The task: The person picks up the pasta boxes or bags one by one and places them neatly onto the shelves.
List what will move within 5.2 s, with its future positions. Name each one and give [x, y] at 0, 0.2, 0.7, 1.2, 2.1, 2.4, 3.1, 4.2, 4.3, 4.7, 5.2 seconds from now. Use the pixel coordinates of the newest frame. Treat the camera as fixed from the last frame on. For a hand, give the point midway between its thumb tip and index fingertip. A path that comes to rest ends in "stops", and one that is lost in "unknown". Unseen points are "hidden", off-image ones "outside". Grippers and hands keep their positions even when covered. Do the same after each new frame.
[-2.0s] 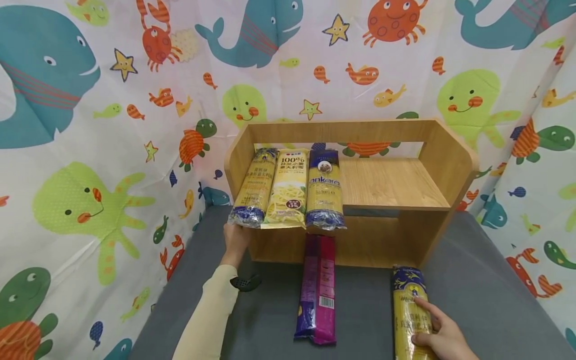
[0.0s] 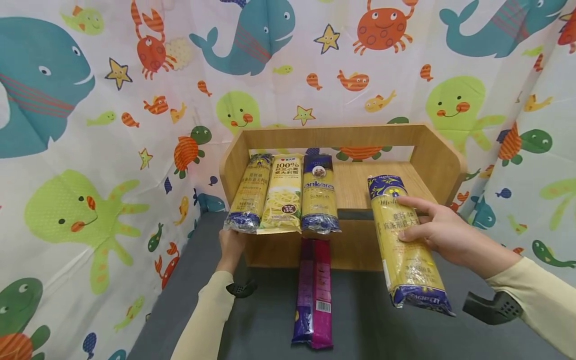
yellow and navy spaghetti bag: [403, 236] [386, 231] [363, 214] [355, 196] [352, 188] stops
right hand: [398, 215] [381, 210] [361, 198] [354, 184] [352, 175] [355, 177] [402, 204] [394, 271] [386, 274] [360, 277] [333, 280]

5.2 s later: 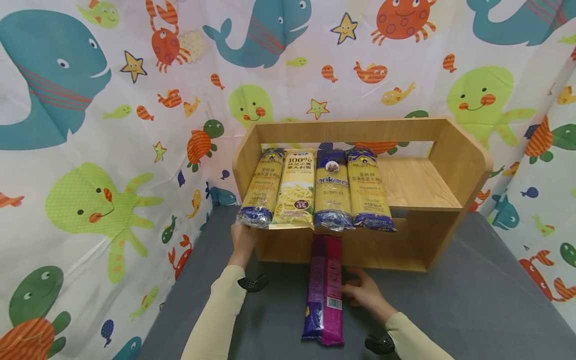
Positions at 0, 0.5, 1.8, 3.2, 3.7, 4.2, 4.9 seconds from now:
pink and purple spaghetti bag: [325, 288] [325, 288] [335, 307] [466, 322] [457, 283] [447, 244] [420, 214]
right hand: [345, 278] [334, 276] [337, 294] [461, 307] unknown

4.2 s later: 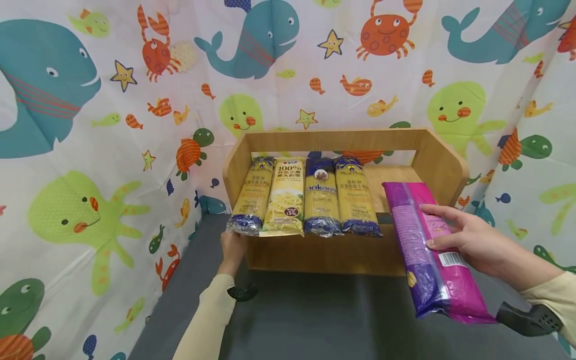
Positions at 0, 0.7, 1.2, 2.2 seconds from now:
pink and purple spaghetti bag: [429, 246] [404, 218] [395, 199] [390, 191]
right hand: [422, 220] [402, 203] [396, 187] [396, 179]

